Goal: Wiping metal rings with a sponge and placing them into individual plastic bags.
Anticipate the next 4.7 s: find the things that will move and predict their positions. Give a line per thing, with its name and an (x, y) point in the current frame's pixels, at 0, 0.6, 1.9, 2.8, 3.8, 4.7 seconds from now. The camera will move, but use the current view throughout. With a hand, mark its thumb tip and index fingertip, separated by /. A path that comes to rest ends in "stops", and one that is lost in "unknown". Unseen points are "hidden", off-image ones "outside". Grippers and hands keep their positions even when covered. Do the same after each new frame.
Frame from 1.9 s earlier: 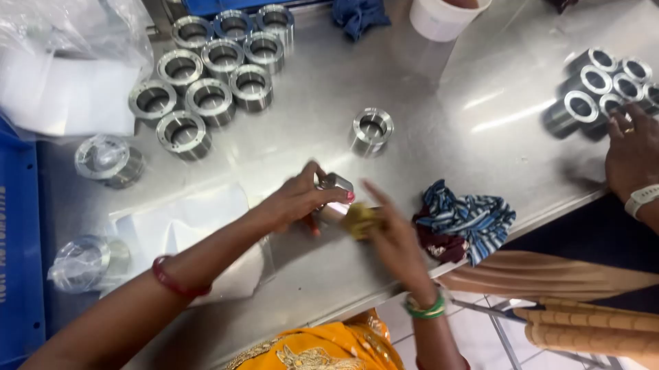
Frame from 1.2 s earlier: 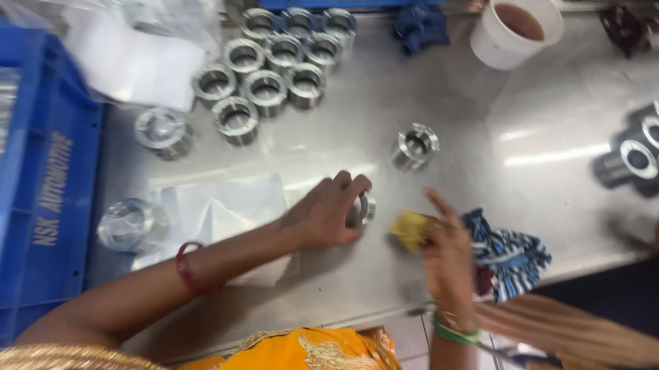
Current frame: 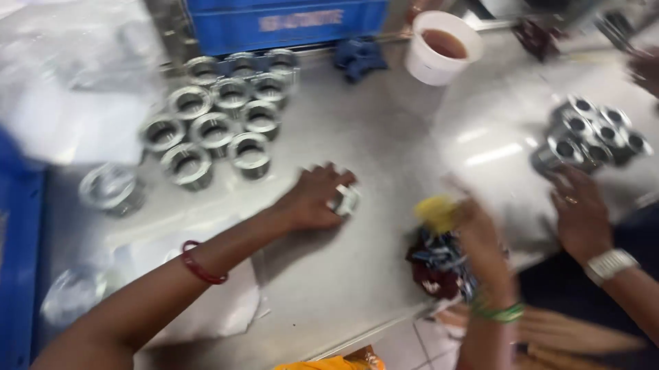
yellow sponge: (436, 212) (448, 179) (497, 165) hidden hidden (468, 261)
steel ring: (344, 199) (275, 161) (232, 157) stops
steel ring: hidden hidden hidden hidden (308, 277) (267, 156)
left hand: (343, 217)/(353, 183) (289, 177)/(274, 140) (320, 252)/(327, 235) (322, 209)/(337, 173) (332, 250)/(330, 257) (361, 290)/(394, 248)
right hand: (462, 204)/(452, 184) (542, 197)/(535, 180) (513, 162)/(537, 147) (437, 180)/(393, 160) (339, 277)/(341, 214) (444, 269)/(453, 229)

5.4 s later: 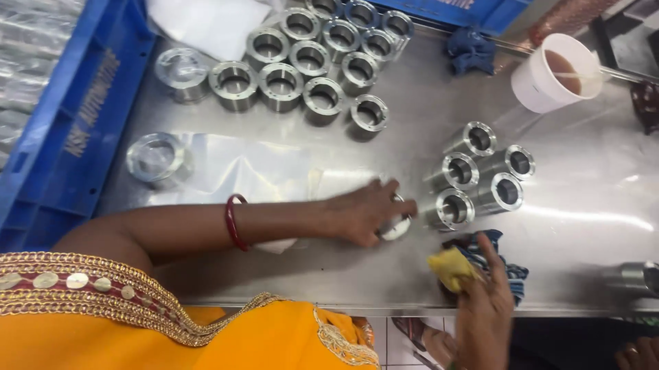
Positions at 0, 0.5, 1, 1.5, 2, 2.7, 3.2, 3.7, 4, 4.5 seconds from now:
yellow sponge: (452, 268) (487, 306) (424, 250) (490, 307) (440, 272) (473, 241) (446, 227) (480, 262) (488, 271) (448, 220)
steel ring: (393, 219) (336, 131) stops
steel ring: (450, 210) (455, 223) (432, 264) (376, 141) stops
steel ring: (456, 173) (456, 173) (456, 173) (456, 173) (436, 252) (405, 70) stops
steel ring: (474, 140) (474, 140) (474, 140) (474, 140) (474, 140) (482, 139) (457, 240) (425, 159) (406, 109) (406, 109)
steel ring: (500, 193) (500, 193) (500, 193) (500, 193) (500, 193) (500, 193) (500, 193) (500, 193) (501, 195) (506, 226)
left hand: (376, 246)/(414, 214) (450, 244)/(476, 205) (427, 291)/(450, 249) (423, 184)/(457, 143) (459, 251)/(448, 231) (452, 160)/(500, 123) (465, 241)/(444, 217) (410, 170)/(435, 144) (473, 220)/(504, 188) (463, 264)/(485, 214)
right hand: (462, 278)/(473, 238) (497, 305)/(524, 284) (443, 274)/(454, 225) (502, 312)/(508, 295) (448, 259)/(475, 217) (481, 237)/(518, 223) (468, 251)/(495, 202) (492, 271)/(521, 239) (492, 267)/(527, 245) (466, 251)/(484, 207)

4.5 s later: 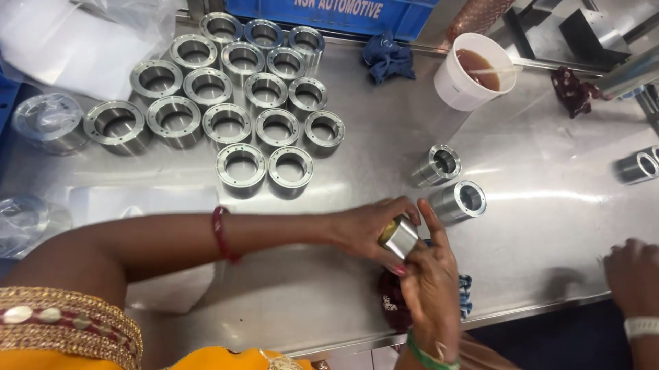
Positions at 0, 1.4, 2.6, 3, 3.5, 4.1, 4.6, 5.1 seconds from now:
yellow sponge: (388, 232) (387, 239) (393, 242) (428, 247) (426, 241) (397, 91) stops
blue striped and maroon rag bundle: (412, 293) (412, 293) (412, 293) (412, 293) (412, 293) (412, 293) (346, 311) (329, 211)
steel ring: (399, 237) (320, 73) stops
steel ring: (439, 164) (393, 244) (337, 105) stops
steel ring: (460, 201) (460, 201) (411, 251) (393, 161) (341, 141) stops
left hand: (403, 275)/(417, 221) (388, 278)/(407, 222) (399, 282)/(429, 233) (388, 185)/(406, 159) (357, 196)/(378, 165) (265, 338)/(232, 346) (272, 359)/(253, 352) (217, 309)/(194, 317)
right hand: (409, 260)/(421, 213) (403, 259)/(412, 213) (421, 260)/(439, 216) (439, 256)/(461, 229) (434, 250)/(451, 223) (425, 101)/(428, 83) (332, 301)/(353, 265) (316, 215)/(317, 189)

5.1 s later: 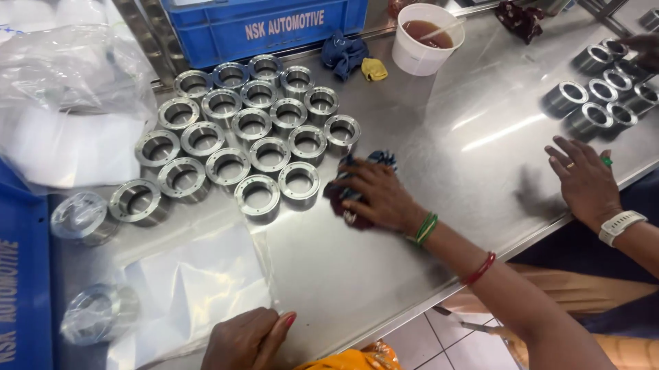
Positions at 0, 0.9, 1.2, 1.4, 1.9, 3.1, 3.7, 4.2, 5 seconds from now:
blue striped and maroon rag bundle: (360, 188) (456, 211) (271, 267) (181, 309) (175, 328) (378, 262) (310, 289) stops
steel ring: (299, 183) (299, 183) (299, 183) (299, 183) (299, 183) (299, 183) (283, 222) (257, 296) (301, 283)
clear plastic bag: hidden hidden hidden hidden hidden (170, 301) (169, 316) (182, 316) (175, 322)
left hand: (291, 316)/(274, 331) (334, 297)/(321, 309) (265, 235)/(312, 238) (240, 248)/(264, 240) (258, 242)/(268, 236) (268, 315)/(228, 297) (244, 327)/(223, 332) (240, 305)/(240, 313) (240, 328)/(232, 332)
right hand: (343, 205)/(335, 182) (433, 202)/(450, 192) (311, 243)/(302, 219) (260, 293)/(245, 265) (300, 272)/(292, 268) (412, 185)/(425, 160) (271, 257)/(269, 202) (254, 304)/(253, 264) (290, 295)/(314, 254)

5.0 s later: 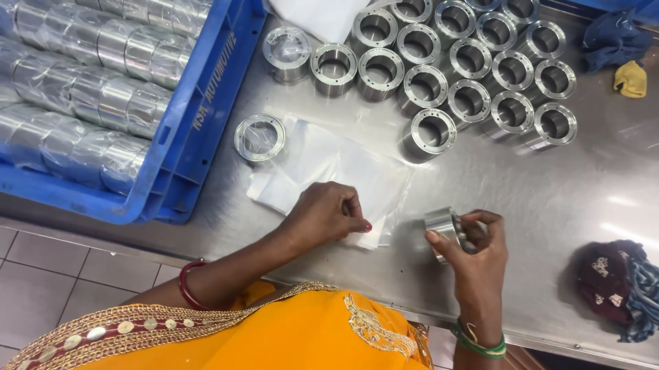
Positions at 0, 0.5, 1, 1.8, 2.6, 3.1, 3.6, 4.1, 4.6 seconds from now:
steel ring: (431, 134) (431, 134) (431, 134) (431, 134) (437, 128) (391, 201) (418, 212) (419, 198) (478, 209)
steel ring: (445, 232) (391, 208) (385, 196) (459, 227) (601, 241) stops
clear plastic bag: (335, 183) (344, 183) (405, 196) (460, 227) (601, 241) stops
clear plastic bag: hidden hidden hidden (346, 182) (340, 179) (336, 182) (415, 208) (421, 204) (478, 209)
left hand: (366, 226)/(356, 223) (372, 208)/(361, 208) (368, 231)/(397, 158) (442, 261)/(433, 205) (372, 217)/(366, 202) (365, 192)/(356, 201) (420, 213)/(419, 197) (424, 207)/(405, 174) (411, 263)/(417, 207)
right hand: (427, 234)/(466, 216) (404, 204)/(408, 209) (383, 221)/(396, 195) (462, 215)/(480, 202) (401, 141)/(441, 101) (402, 188)/(415, 182) (406, 214)/(411, 195) (412, 237)/(422, 210) (482, 195)/(493, 178)

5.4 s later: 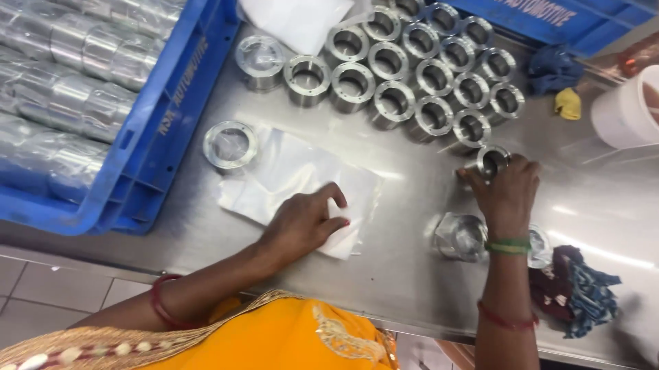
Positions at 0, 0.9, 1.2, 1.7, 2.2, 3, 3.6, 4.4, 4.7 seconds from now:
steel ring: (470, 129) (470, 129) (470, 129) (470, 129) (470, 129) (452, 155) (349, 222) (374, 221) (397, 230)
steel ring: (491, 164) (356, 221) (360, 217) (367, 211) (451, 209) (501, 211) stops
clear plastic bag: (304, 190) (323, 205) (380, 236) (367, 224) (450, 209) (500, 211) stops
clear plastic bag: hidden hidden hidden hidden (307, 200) (300, 193) (308, 197) (360, 239) (389, 230)
left hand: (346, 228)/(337, 204) (345, 204)/(330, 202) (392, 219)/(380, 218) (362, 211)/(351, 186) (381, 285)/(389, 214) (331, 240)/(326, 225) (332, 208)/(322, 212) (355, 227)/(350, 202) (388, 255)/(372, 233)
right hand: (462, 174)/(512, 163) (366, 212)/(372, 200) (344, 239)/(363, 208) (366, 243)/(370, 222) (458, 192)/(476, 180) (421, 162)/(464, 132) (358, 218)/(369, 207) (365, 249)/(358, 242) (359, 253)/(393, 216)

